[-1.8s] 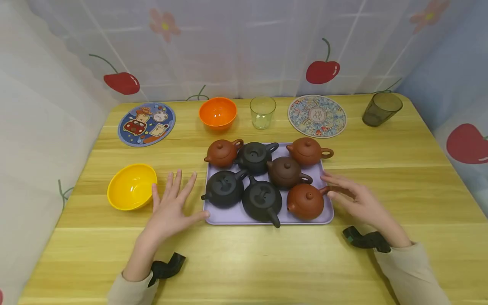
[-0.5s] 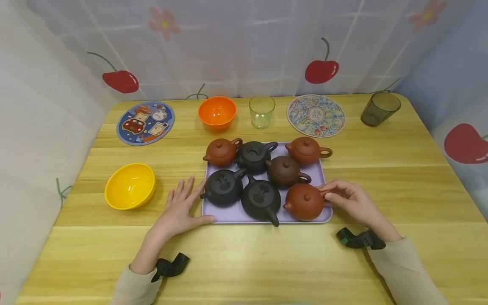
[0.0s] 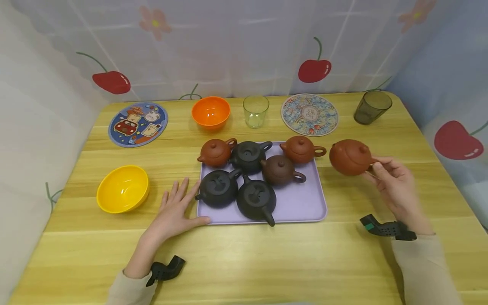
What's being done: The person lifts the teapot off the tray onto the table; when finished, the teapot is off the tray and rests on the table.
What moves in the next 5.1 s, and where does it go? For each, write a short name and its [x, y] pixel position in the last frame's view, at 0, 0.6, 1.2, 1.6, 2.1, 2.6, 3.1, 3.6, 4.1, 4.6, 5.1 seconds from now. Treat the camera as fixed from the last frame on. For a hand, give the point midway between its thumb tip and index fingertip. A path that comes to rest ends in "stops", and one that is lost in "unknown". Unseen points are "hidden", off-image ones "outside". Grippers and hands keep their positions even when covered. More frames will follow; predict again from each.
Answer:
round red-brown clay teapot: [350, 158] [411, 149] stops
red-brown clay teapot: [299, 149] [299, 149] [299, 149] [299, 149] [299, 149] [300, 148] [303, 149] [351, 139] [378, 149] [373, 151] [372, 151]
right hand: [375, 163] [430, 161] [427, 164] [432, 157] [329, 150] [317, 149] [323, 150] [373, 147] [398, 159] [392, 162] [400, 152]

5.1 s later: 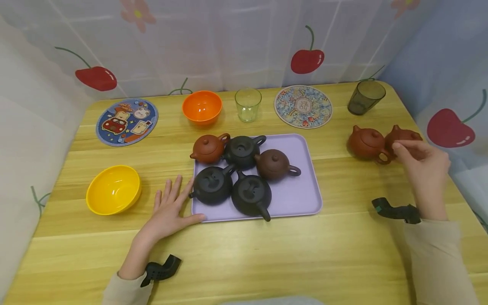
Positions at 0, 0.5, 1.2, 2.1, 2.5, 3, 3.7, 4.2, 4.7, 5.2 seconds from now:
dark brown clay teapot: [273, 164] [273, 164] [275, 164] [329, 142] stops
large black teapot: [252, 195] [252, 195] [252, 195] [252, 195] [252, 195] [252, 195] [252, 195] [255, 190] [266, 189] [347, 167]
right hand: [394, 143] [299, 164] [296, 168] [348, 151] [346, 154] [349, 159] [267, 205] [279, 195] [291, 188] [382, 178]

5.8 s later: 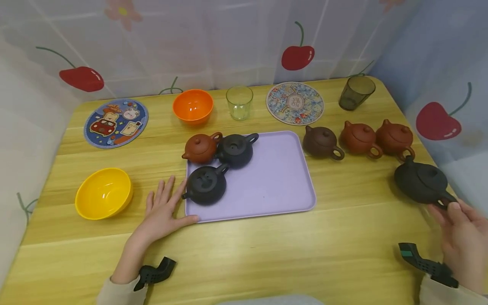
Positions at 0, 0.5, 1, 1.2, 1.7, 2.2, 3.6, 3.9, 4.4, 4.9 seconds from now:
black teapot: [235, 150] [235, 150] [235, 150] [235, 150] [235, 150] [236, 151] [375, 176] [376, 188] stops
right hand: [453, 198] [450, 204] [461, 180] [397, 155] [261, 135] [251, 140] [406, 185] [405, 199] stops

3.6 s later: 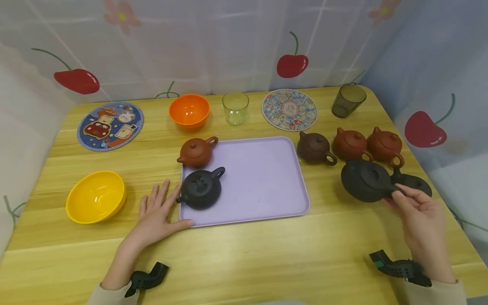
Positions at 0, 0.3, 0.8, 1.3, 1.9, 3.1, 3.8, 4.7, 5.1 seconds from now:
black teapot: [366, 180] [367, 191] stops
round black teapot: [201, 189] [201, 189] [201, 189] [201, 189] [201, 189] [204, 187] [292, 168] [328, 190] [327, 189]
right hand: [396, 189] [395, 203] [394, 204] [394, 202] [270, 181] [222, 175] [319, 167] [351, 197] [349, 197]

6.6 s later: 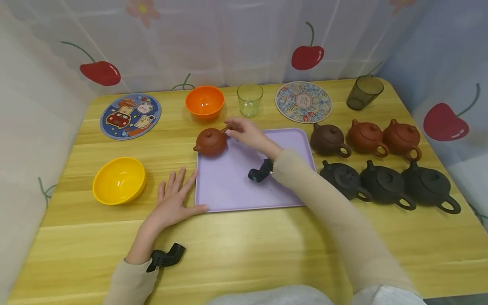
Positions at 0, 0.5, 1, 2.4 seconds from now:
small red-brown clay teapot: [211, 142] [213, 144] [240, 145] hidden
right hand: [228, 128] [228, 137] [259, 138] unknown

